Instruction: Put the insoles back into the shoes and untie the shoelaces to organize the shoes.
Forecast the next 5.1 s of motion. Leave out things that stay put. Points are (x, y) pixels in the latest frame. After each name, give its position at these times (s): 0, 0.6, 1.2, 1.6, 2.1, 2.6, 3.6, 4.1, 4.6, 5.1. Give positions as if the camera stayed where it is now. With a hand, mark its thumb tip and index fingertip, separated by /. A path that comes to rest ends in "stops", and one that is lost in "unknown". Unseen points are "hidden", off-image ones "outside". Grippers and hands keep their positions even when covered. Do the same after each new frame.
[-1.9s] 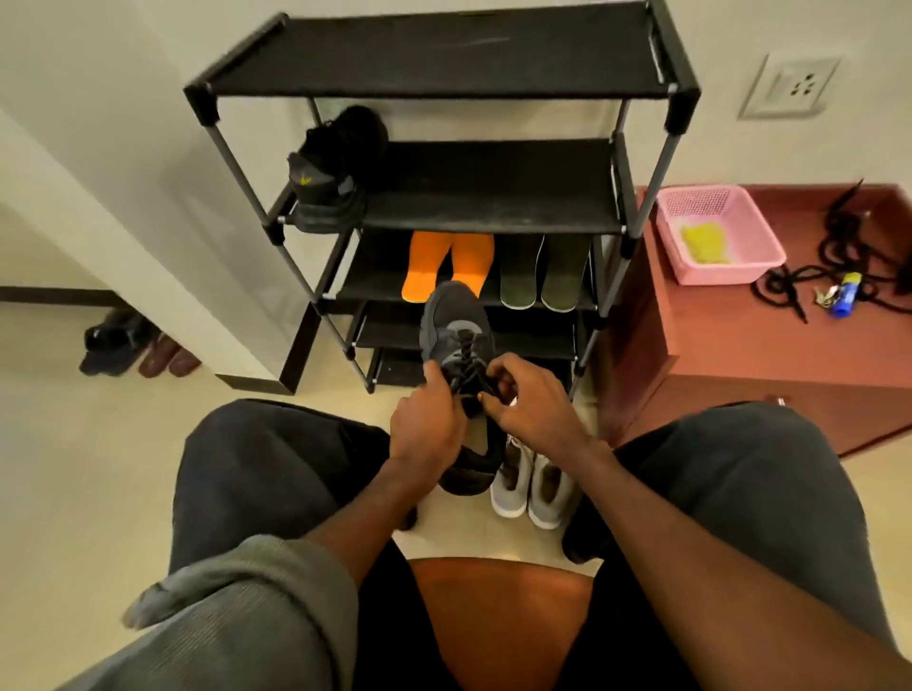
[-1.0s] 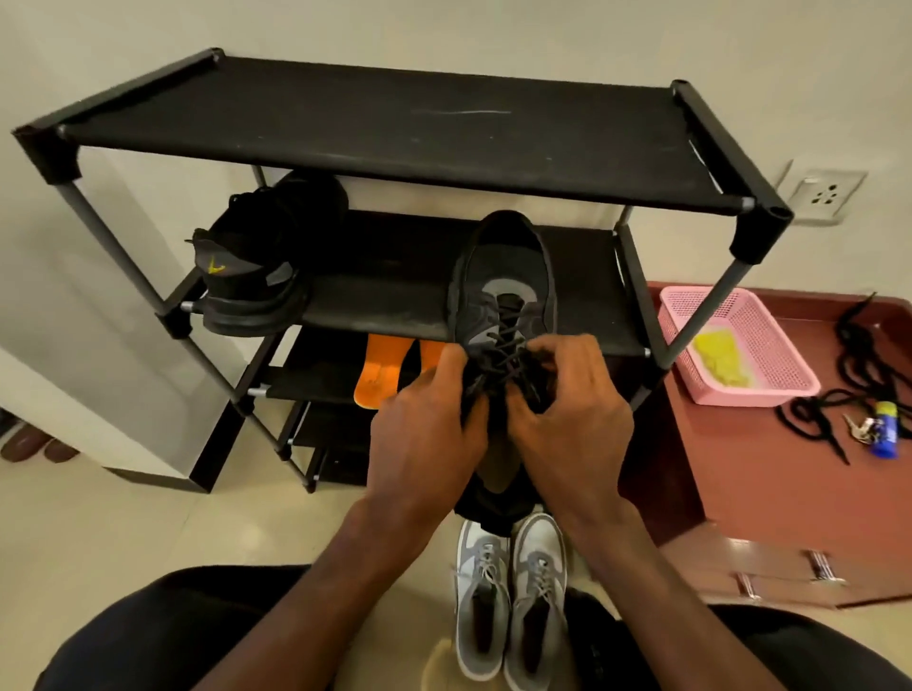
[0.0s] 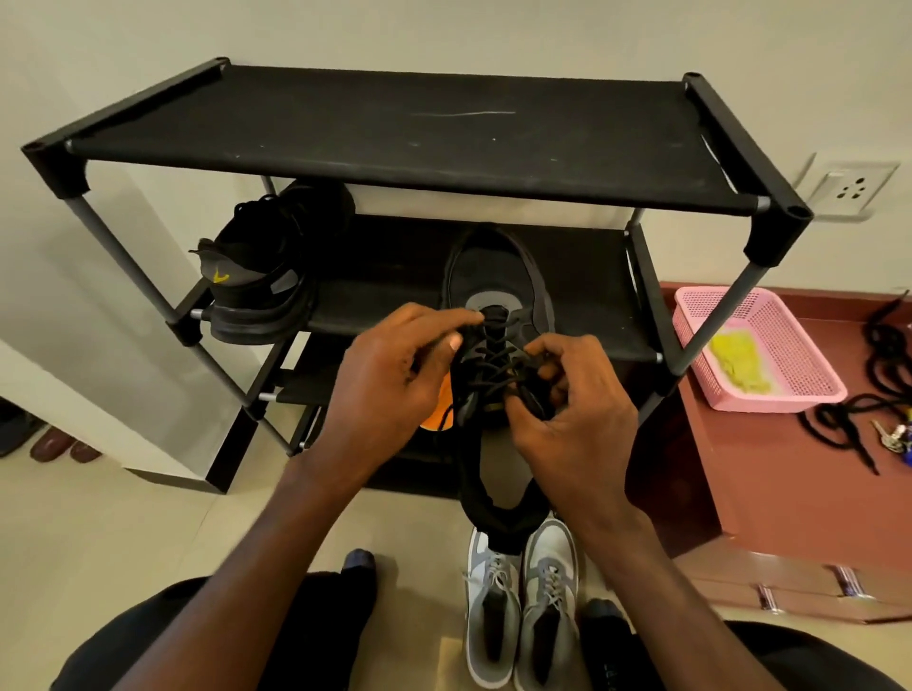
left hand: (453, 338)/(472, 307) (467, 324)/(489, 324) (488, 408)/(478, 320) (476, 383)/(477, 308) (471, 382)/(477, 314) (476, 384)/(477, 332) (481, 381)/(482, 320) (477, 332)/(493, 318) (464, 331)/(490, 331) (463, 341)/(482, 336)
right hand: (515, 384)/(530, 354) (509, 386)/(523, 354) (501, 387)/(518, 341) (535, 335)/(517, 317) (524, 322)/(515, 322) (524, 342)/(517, 329) (505, 411)/(534, 332) (506, 403)/(536, 336) (501, 405)/(531, 341) (499, 393)/(532, 335)

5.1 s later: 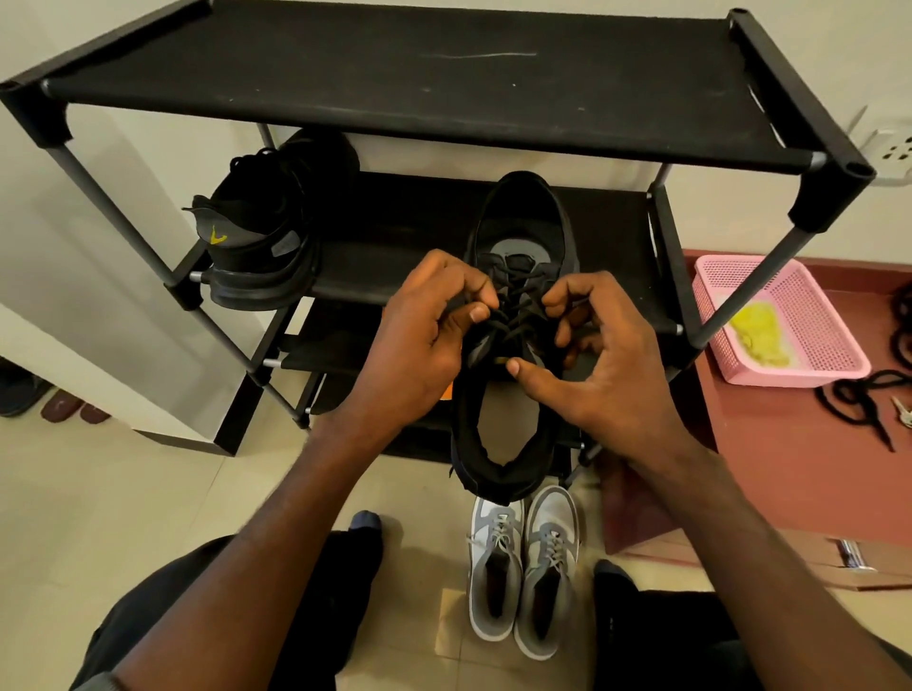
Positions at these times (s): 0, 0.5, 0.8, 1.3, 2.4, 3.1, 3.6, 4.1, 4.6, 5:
left hand: (476, 309)/(496, 304) (478, 354)/(489, 292) (493, 362)/(495, 288) (494, 358)/(494, 287) (483, 307)/(492, 286) (476, 308)/(490, 291) (502, 330)/(493, 286) (495, 312)/(497, 280) (496, 311)/(501, 284) (498, 310)/(502, 287)
right hand: (513, 365)/(549, 304) (514, 362)/(547, 304) (517, 350)/(540, 293) (543, 307)/(534, 306) (522, 344)/(562, 313) (520, 341)/(557, 318) (522, 332)/(551, 296) (549, 304)/(536, 288) (566, 298)/(549, 292) (551, 306)/(544, 286)

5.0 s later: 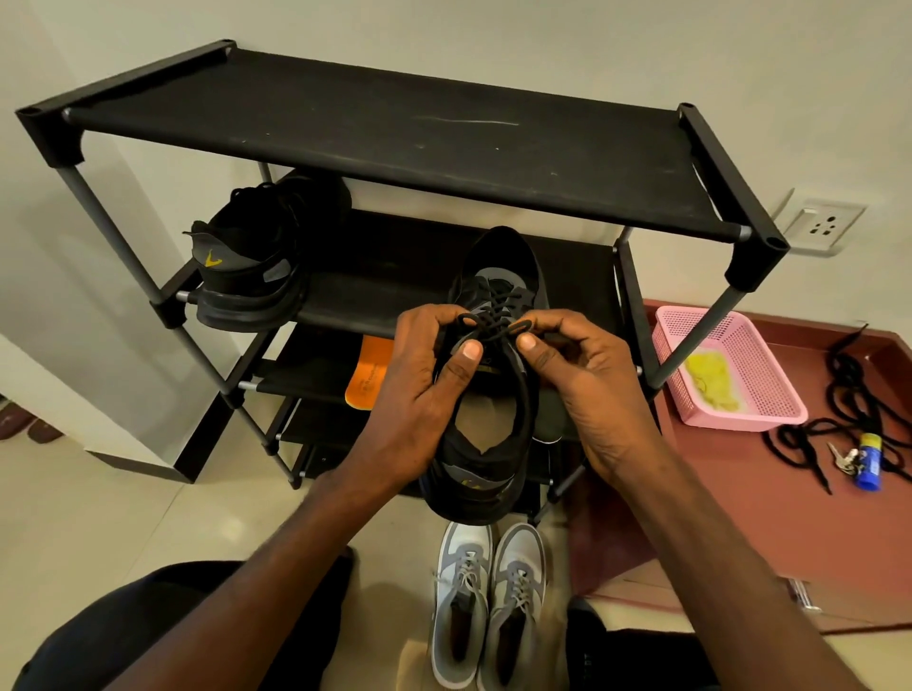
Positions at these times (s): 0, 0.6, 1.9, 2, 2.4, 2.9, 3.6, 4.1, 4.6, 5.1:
left hand: (474, 344)/(478, 323) (471, 334)/(471, 315) (422, 308)/(443, 325) (447, 328)/(452, 332) (441, 335)/(451, 342) (470, 335)/(453, 330) (460, 328)/(453, 323) (468, 331)/(458, 327) (479, 375)/(466, 347) (471, 359)/(450, 355)
right hand: (523, 343)/(517, 325) (506, 372)/(536, 327) (496, 365)/(523, 343) (497, 366)/(524, 343) (494, 366)/(521, 345) (491, 361)/(516, 340) (561, 351)/(541, 353) (543, 347)/(530, 352) (491, 380)/(510, 347) (489, 373)/(515, 354)

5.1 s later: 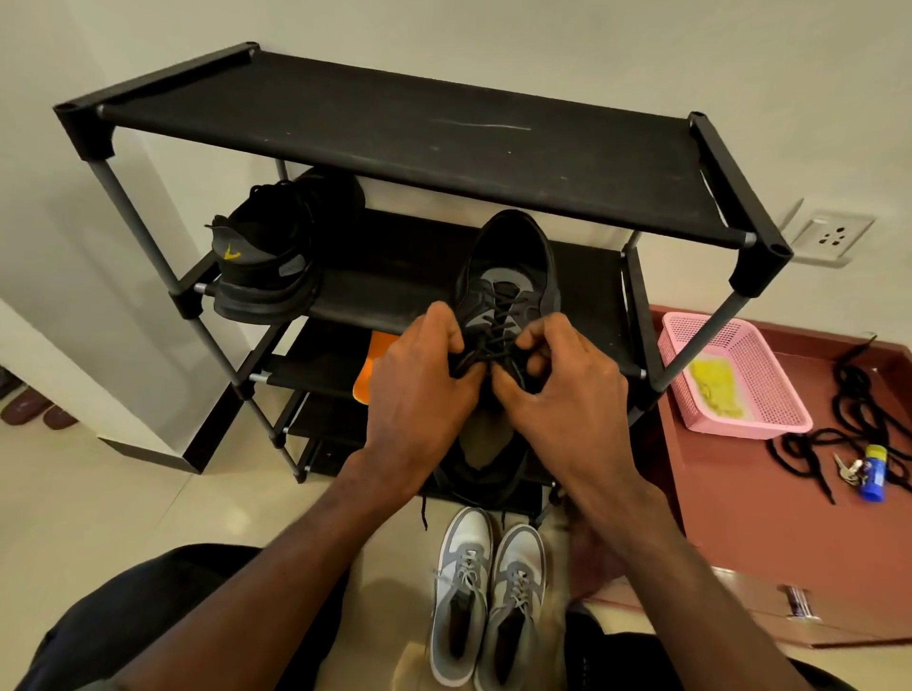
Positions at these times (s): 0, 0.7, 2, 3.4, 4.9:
black and grey sneaker: (494, 353) (499, 355) (509, 366) (567, 373) (546, 373)
left hand: (478, 356)/(458, 351) (455, 328)/(460, 325) (379, 271)/(374, 278) (556, 286)/(583, 290) (542, 274)/(551, 288)
right hand: (495, 370)/(521, 351) (548, 340)/(541, 334) (690, 341)/(684, 348) (609, 140)/(602, 175) (635, 95)/(607, 102)

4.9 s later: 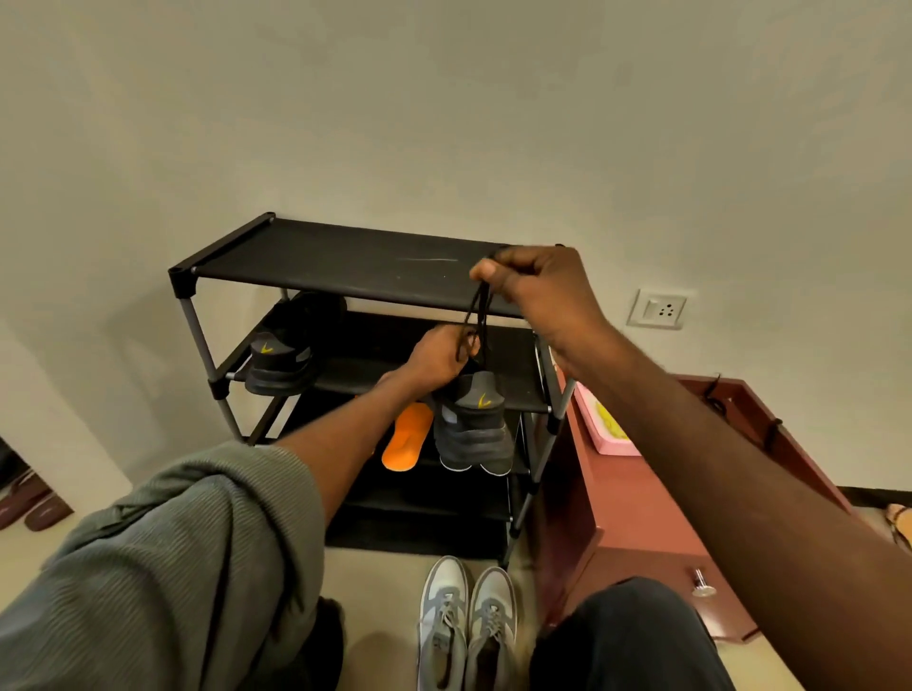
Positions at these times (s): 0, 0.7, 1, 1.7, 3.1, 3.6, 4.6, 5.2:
black and grey sneaker: (472, 402) (469, 406) (472, 407) (469, 407) (457, 393) (456, 397) (338, 340) (338, 342)
left hand: (469, 347)/(476, 355) (459, 342)/(468, 355) (459, 346)/(469, 354) (456, 382)/(478, 375) (462, 427)/(459, 399) (449, 406)/(449, 393) (293, 374)/(269, 338) (289, 376)/(256, 334)
right hand: (483, 270)/(473, 272) (501, 357)/(483, 358) (451, 426)/(508, 361) (456, 424)/(498, 358) (455, 427)/(472, 405) (454, 450)/(470, 399) (320, 376)/(351, 338) (316, 378)/(346, 339)

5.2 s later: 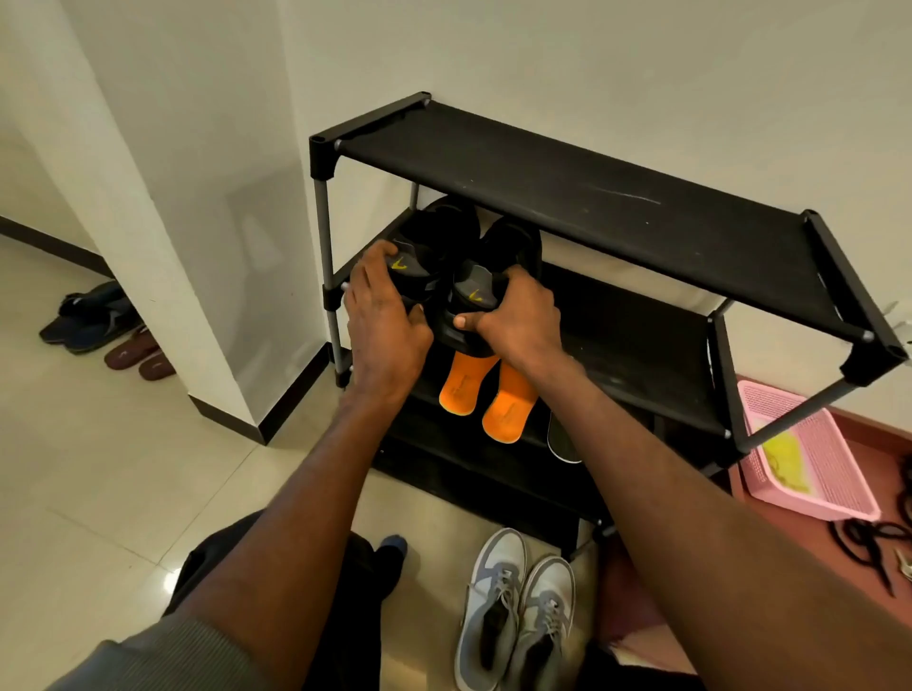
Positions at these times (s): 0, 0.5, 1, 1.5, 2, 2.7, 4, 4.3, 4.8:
black and grey sneaker: (489, 281) (480, 300) stops
white and grey sneaker: (492, 610) (492, 610) (492, 610) (499, 598) (491, 616) (609, 604) (644, 410) stops
left hand: (419, 309)/(396, 246) (543, 416)/(555, 386) (509, 628)/(486, 612) (495, 612)/(483, 597) (501, 607)/(491, 587) (618, 566)/(584, 562) (633, 414)/(624, 393) (645, 410)/(632, 395) (644, 394)/(653, 376)
right hand: (450, 318)/(493, 278) (604, 431)/(619, 398) (541, 640)/(530, 639) (507, 641)/(499, 609) (527, 627)/(520, 599) (670, 597)/(674, 584) (659, 414)/(677, 404) (662, 407)/(685, 396) (655, 417)/(672, 397)

